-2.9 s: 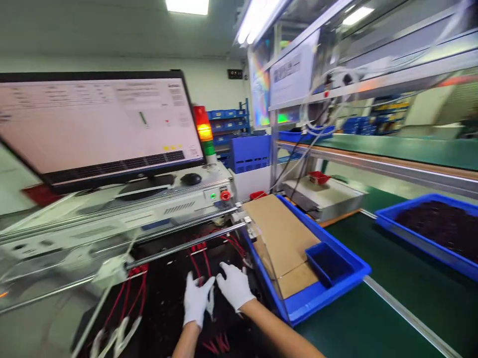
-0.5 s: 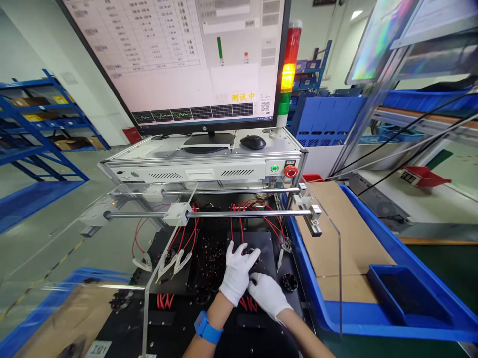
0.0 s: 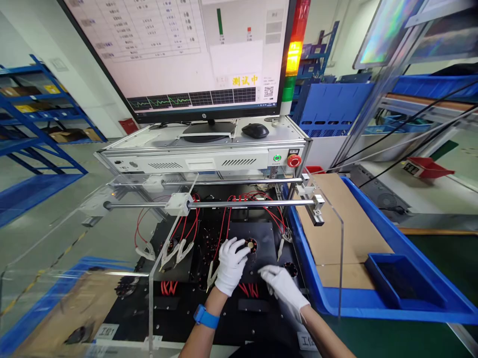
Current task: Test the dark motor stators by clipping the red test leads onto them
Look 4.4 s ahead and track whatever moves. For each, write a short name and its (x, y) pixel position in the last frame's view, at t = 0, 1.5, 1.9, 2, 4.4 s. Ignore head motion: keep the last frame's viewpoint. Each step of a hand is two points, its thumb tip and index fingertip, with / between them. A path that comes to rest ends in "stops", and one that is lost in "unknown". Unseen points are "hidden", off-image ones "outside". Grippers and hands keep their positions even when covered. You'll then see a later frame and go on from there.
white clip with red test lead: (282, 246) (282, 246) (282, 246) (282, 246) (285, 232)
left hand: (245, 255)/(251, 250) (245, 256)/(247, 254) (245, 256)/(247, 254) (247, 256)/(249, 251) (262, 263)/(261, 261)
right hand: (261, 272)/(258, 276) (260, 251)/(264, 264) (261, 243)/(264, 255) (271, 248)/(276, 261) (280, 233)/(281, 224)

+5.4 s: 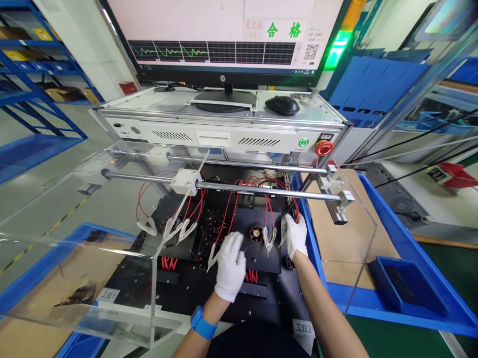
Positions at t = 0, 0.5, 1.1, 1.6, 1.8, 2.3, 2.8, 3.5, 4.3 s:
clear acrylic sliding cover: (91, 249) (91, 249) (91, 249) (82, 248) (108, 243) (276, 270) (257, 271) stops
white clip with red test lead: (147, 227) (147, 227) (147, 227) (147, 227) (147, 227) (147, 227) (142, 231) (131, 235) (131, 235)
white clip with red test lead: (214, 256) (228, 243) (236, 241) (246, 241) stops
left hand: (240, 250)/(241, 233) (234, 244)/(228, 229) (232, 228)/(220, 219) (113, 260)/(32, 237) (32, 233)/(13, 230) (194, 285)/(188, 274) (147, 225)/(131, 213) (131, 273)/(132, 251) (128, 287)/(137, 281)
right hand: (288, 214)/(293, 209) (249, 245)/(244, 242) (247, 246)/(246, 246) (290, 264)/(283, 252) (298, 302)/(291, 284) unknown

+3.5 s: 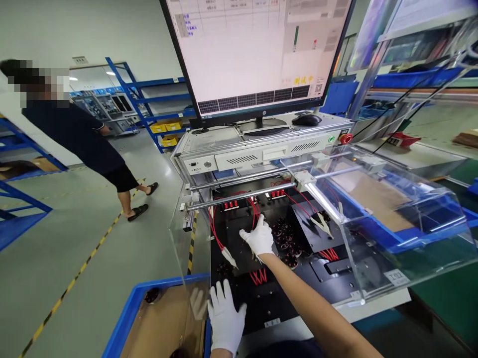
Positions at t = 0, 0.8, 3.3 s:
white clip with red test lead: (253, 249) (254, 245) (278, 235)
left hand: (234, 299)/(226, 277) (236, 315)/(242, 306) (240, 275)/(229, 255)
right hand: (244, 230)/(264, 215) (250, 224)/(264, 213) (358, 355)/(343, 346)

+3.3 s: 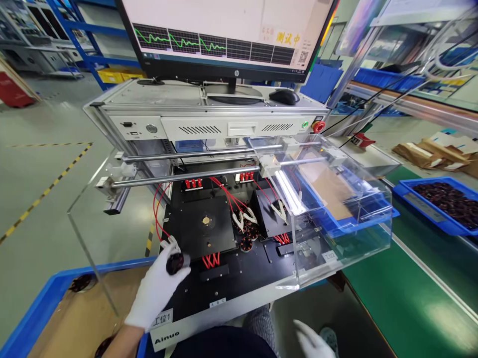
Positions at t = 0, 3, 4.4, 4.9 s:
clear acrylic sliding cover: (329, 204) hidden (304, 205) (294, 207)

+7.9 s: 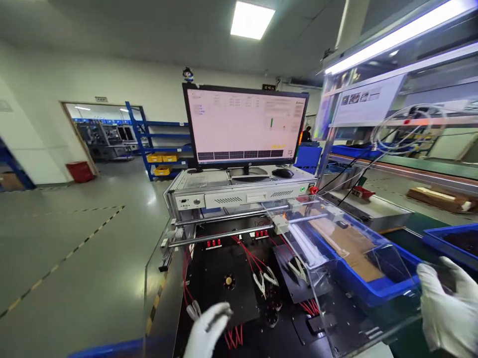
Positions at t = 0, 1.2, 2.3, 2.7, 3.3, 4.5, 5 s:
white clip with red test lead: (260, 284) hidden (248, 290) (241, 285) (239, 285) (233, 287) (233, 287)
white clip with red test lead: (270, 277) (270, 277) hidden hidden hidden (251, 280) (253, 281)
left hand: (229, 314)/(229, 305) (229, 297)/(234, 285) (235, 297)/(239, 295) (237, 295)/(240, 292) (237, 294)/(240, 292) (234, 293)/(238, 290) (218, 302)/(222, 293)

